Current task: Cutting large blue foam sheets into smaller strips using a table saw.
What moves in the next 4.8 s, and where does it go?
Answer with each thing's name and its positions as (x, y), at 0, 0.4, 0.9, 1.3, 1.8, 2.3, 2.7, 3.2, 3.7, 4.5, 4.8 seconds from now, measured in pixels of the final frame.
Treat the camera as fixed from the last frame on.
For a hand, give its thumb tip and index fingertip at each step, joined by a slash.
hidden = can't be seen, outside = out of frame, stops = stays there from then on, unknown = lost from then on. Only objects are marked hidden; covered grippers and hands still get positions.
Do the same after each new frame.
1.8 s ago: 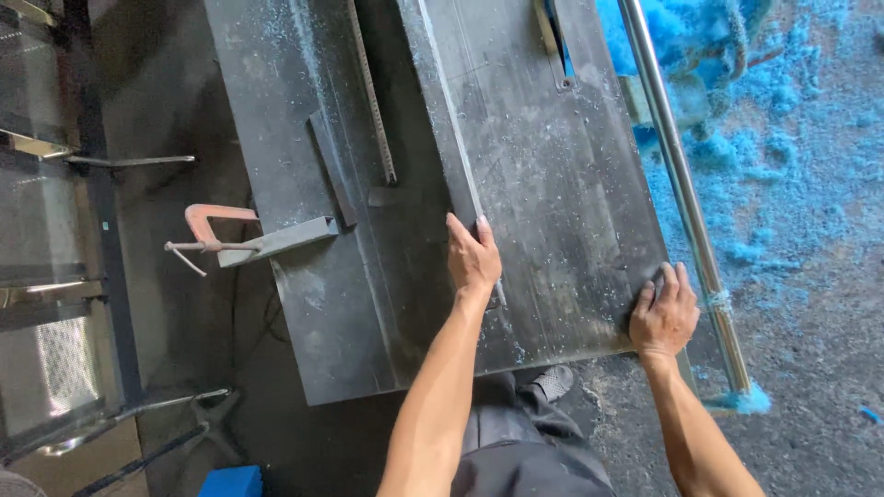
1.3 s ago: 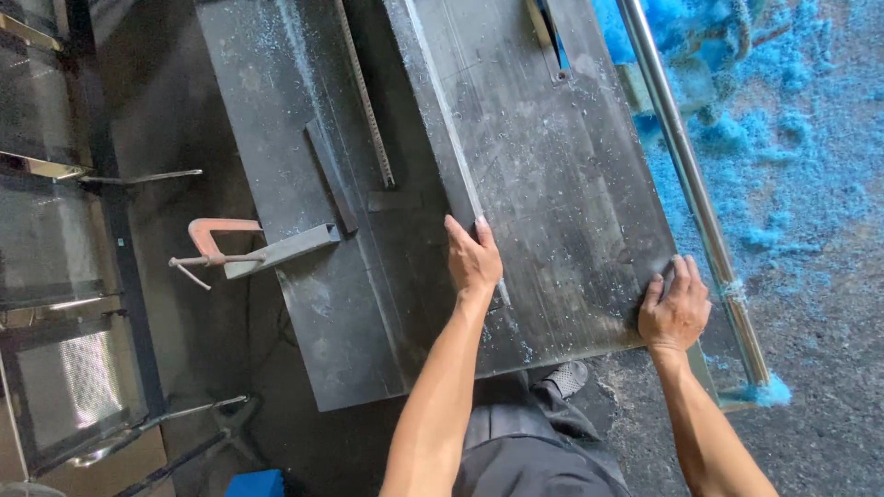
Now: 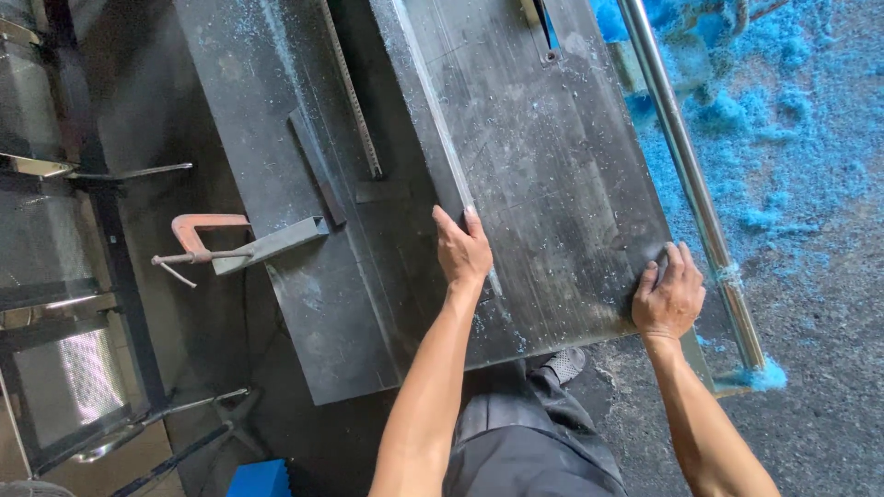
right hand: (652, 266)/(671, 244) (651, 265)/(671, 244) (652, 266)/(674, 243) (654, 265)/(675, 244) (656, 265)/(676, 246) (658, 266)/(677, 247) (657, 266)/(677, 248) (656, 265)/(676, 247) (657, 266)/(674, 248) (656, 264)/(676, 246) (571, 230)/(573, 204)

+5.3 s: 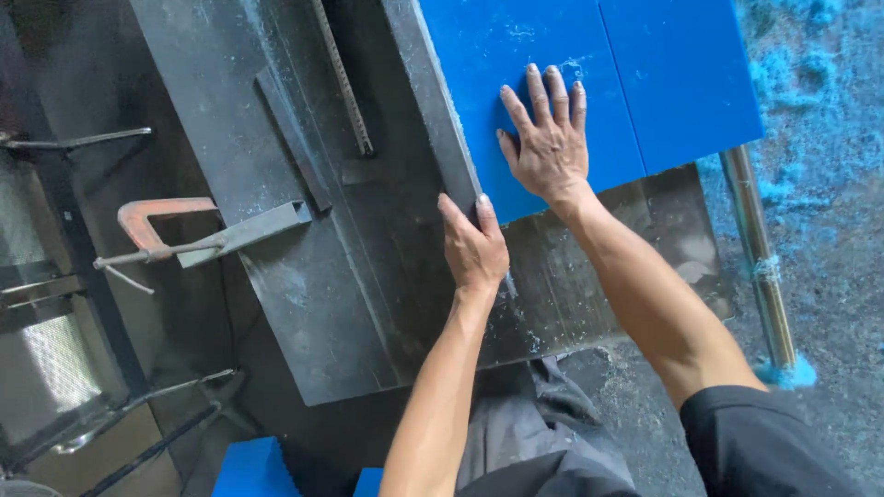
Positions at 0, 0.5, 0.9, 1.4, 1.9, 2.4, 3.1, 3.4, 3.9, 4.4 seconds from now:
wide blue foam strip: (532, 97) (530, 11) outside (560, 22) (609, 50) (630, 78) (651, 180) (673, 242) (692, 324) (707, 405)
narrow blue foam strip: (680, 77) (688, 1) outside (736, 43) (759, 74) (768, 107) (780, 200) (789, 256) (802, 324) (816, 389)
left hand: (485, 200)/(445, 193) (486, 199)/(444, 192) (490, 198)/(449, 189) (500, 197)/(447, 171) (512, 95)/(483, 1) (526, 79)/outside (547, 144)/(499, 37) (558, 190)/(515, 88) (581, 248)/(537, 150) (601, 313)/(559, 225)
right hand: (499, 134)/(507, 89) (508, 155)/(515, 109) (523, 187)/(531, 142) (539, 233)/(546, 190) (561, 281)/(567, 240) (587, 348)/(591, 308) (612, 419)/(617, 383) (618, 456)/(624, 419) outside/(640, 469) outside

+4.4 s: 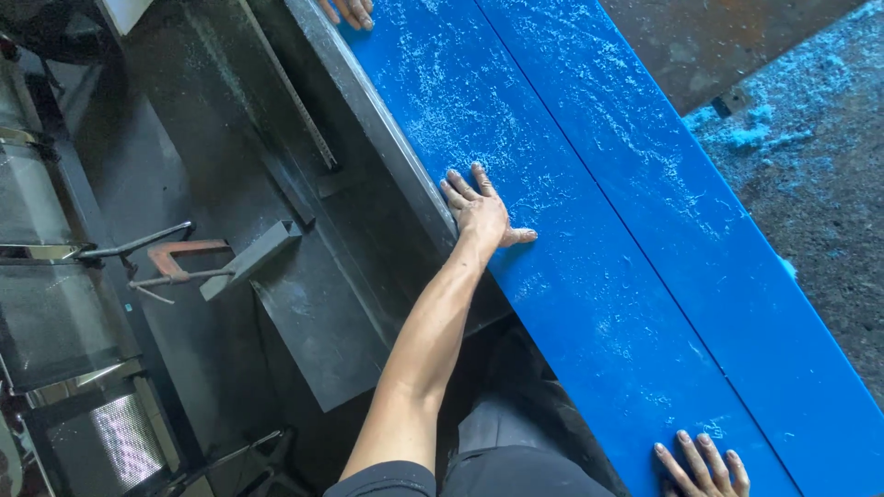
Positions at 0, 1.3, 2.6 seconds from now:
wide blue foam strip: (569, 246) (590, 317) (668, 308)
narrow blue foam strip: (707, 237) (814, 343) (721, 105)
left hand: (531, 238)/(476, 173) (598, 378)/(588, 310) (564, 188)/(539, 172)
right hand: (662, 475)/(660, 445) outside (835, 265)/(851, 264)

